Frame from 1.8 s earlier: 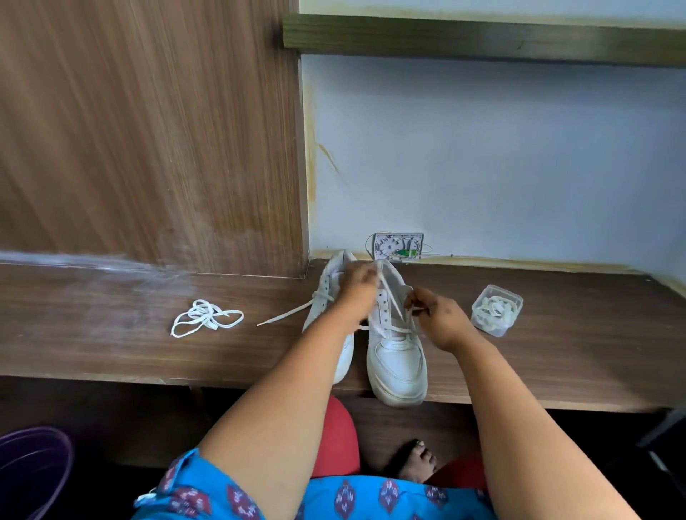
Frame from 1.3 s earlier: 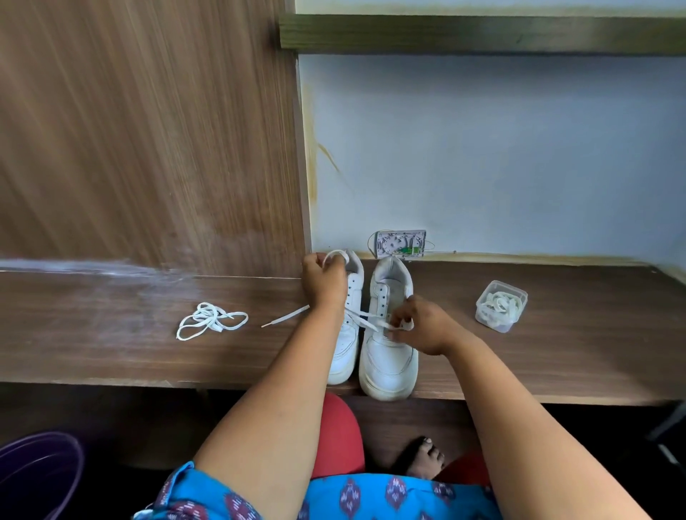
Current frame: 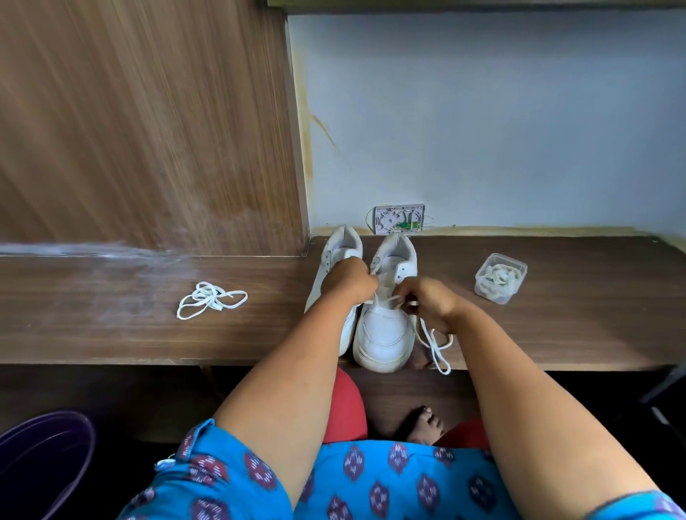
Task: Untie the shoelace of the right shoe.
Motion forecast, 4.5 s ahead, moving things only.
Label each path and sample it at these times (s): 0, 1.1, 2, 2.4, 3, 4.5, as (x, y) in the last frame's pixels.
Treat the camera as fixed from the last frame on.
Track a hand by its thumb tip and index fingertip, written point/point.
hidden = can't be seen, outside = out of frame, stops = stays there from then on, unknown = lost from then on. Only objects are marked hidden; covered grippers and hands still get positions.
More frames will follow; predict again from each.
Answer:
white shoelace: (427, 335) (421, 325) (430, 327) (437, 323) (411, 308) (382, 252)
white sneaker: (387, 311) (392, 311) (394, 311) (393, 311) (391, 315) (401, 312)
left hand: (371, 275)/(365, 287) (384, 279)/(370, 274) (379, 281)/(374, 290) (373, 285)/(370, 293) (382, 249)/(394, 248) (368, 226)/(379, 229)
right hand: (396, 292)/(397, 299) (396, 294)/(397, 307) (437, 252)/(432, 253) (455, 251)/(442, 247) (406, 241)/(401, 239) (420, 292)/(416, 288)

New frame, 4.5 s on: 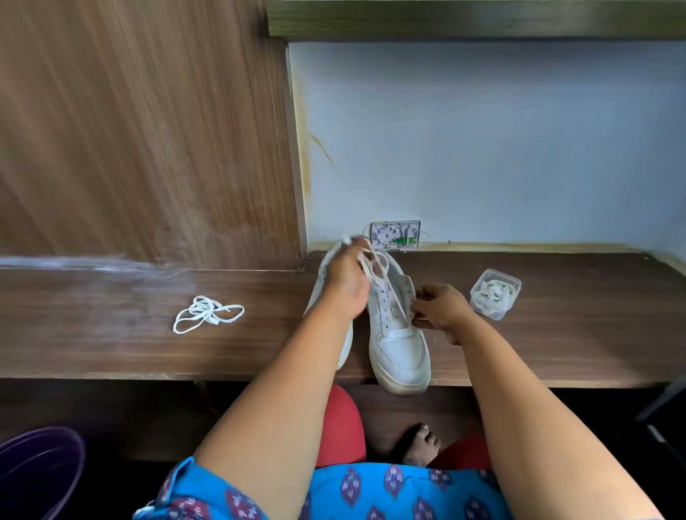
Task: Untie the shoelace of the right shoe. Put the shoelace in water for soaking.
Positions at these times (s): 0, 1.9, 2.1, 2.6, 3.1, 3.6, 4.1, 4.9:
white shoelace: (377, 268) hidden hidden (203, 304) outside outside hidden hidden
white shoelace: (205, 312) (205, 312) (205, 312) (201, 297) outside outside hidden hidden
white sneaker: (397, 327) (381, 309) stops
left hand: (364, 242)/(374, 246) (281, 261)/(284, 269) (225, 284)/(227, 278) (215, 331)/(182, 294) outside/(13, 322) outside (79, 285)/(89, 302) (415, 326)/(411, 282)
right hand: (415, 307)/(411, 304) (287, 268)/(266, 267) (235, 263)/(224, 279) (199, 303)/(210, 299) outside outside (71, 307)/(71, 302) (520, 296)/(508, 284)

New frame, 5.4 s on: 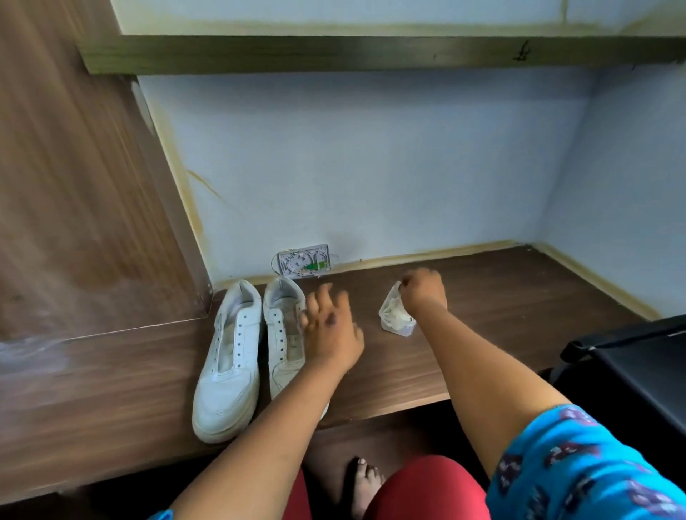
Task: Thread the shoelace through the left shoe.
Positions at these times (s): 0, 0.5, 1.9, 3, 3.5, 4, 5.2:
flat white shoelace: (398, 306) (420, 219) (108, 381) (189, 333) (198, 330) (196, 362) (204, 343)
left hand: (354, 320)/(345, 292) (420, 186)/(423, 201) (211, 325)/(221, 335) (171, 334)/(167, 357) (185, 331)/(186, 346) (198, 331)/(202, 344) (142, 299)/(135, 286)
right hand: (410, 281)/(403, 281) (433, 192)/(429, 180) (209, 332)/(219, 328) (317, 290)/(299, 295) (233, 306)/(231, 324) (213, 305)/(215, 328) (233, 297)/(255, 307)

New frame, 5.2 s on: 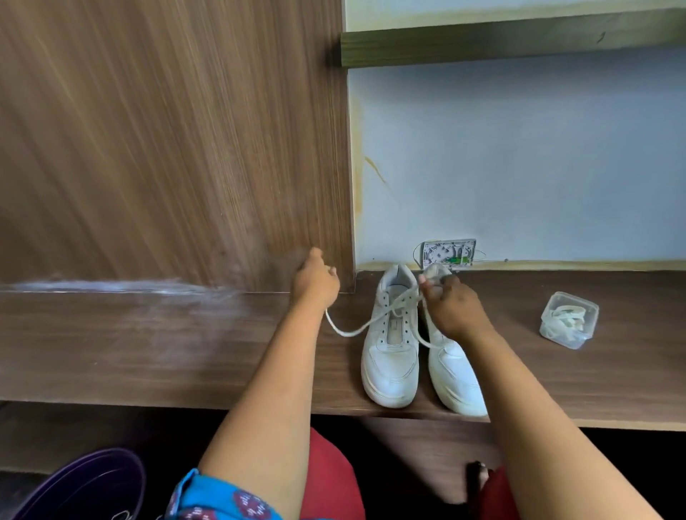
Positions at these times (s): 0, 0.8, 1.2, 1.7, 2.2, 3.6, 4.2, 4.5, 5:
flat white shoelace: (381, 315) (346, 308) (296, 340) (298, 341) (303, 341) stops
left hand: (330, 267)/(322, 255) (321, 256)/(316, 280) (386, 295)/(382, 296) (389, 303)/(395, 310) (387, 326)/(396, 332) (397, 324)/(400, 322) (407, 340)/(403, 340) stops
right hand: (419, 277)/(430, 290) (464, 273)/(459, 280) (407, 296)/(418, 299) (401, 315)/(409, 313) (411, 330)/(411, 331) (420, 325)/(415, 325) (419, 330)/(415, 329) (421, 344)/(413, 331) (418, 347)/(413, 332)

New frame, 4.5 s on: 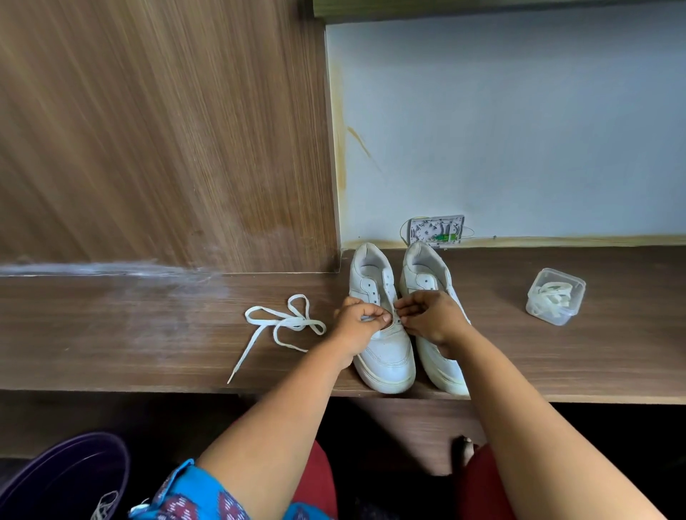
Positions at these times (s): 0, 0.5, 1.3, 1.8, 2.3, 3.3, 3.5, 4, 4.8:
flat white shoelace: (287, 322) (287, 322) (287, 322) (292, 324) (302, 325) (381, 308) (379, 304) (379, 313) (421, 358)
left hand: (390, 317)/(389, 316) (389, 317)/(388, 317) (387, 315)/(383, 315) (386, 320)/(379, 316) (385, 320)/(380, 317) (366, 299)/(364, 313) (336, 266)/(335, 283) (320, 235)/(322, 259) (383, 277)/(385, 291)
right hand: (405, 323)/(396, 311) (402, 326)/(396, 311) (402, 319)/(404, 321) (407, 288)/(412, 291) (427, 260)/(428, 274) (456, 264)/(446, 276) (469, 271)/(459, 280) (448, 243)/(433, 261) (369, 285)/(363, 282)

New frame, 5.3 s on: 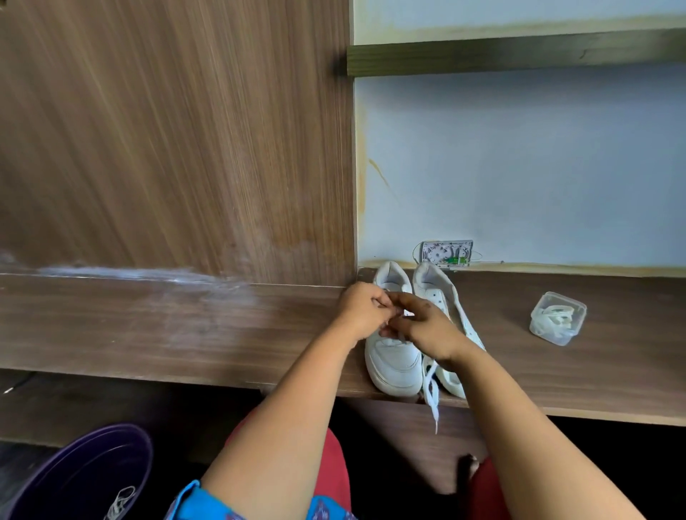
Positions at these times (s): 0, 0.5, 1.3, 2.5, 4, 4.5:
flat white shoelace: (429, 375) (430, 381) (428, 382) (375, 337) (376, 342) (392, 342)
left hand: (400, 311)/(392, 310) (394, 316)/(373, 319) (382, 317)/(377, 329) (342, 341)/(335, 346) (372, 337)/(352, 340) (384, 331)/(380, 348)
right hand: (389, 320)/(377, 301) (400, 326)/(401, 325) (388, 328)/(385, 328) (388, 327)/(388, 329) (404, 339)/(392, 322) (407, 333)/(421, 337)

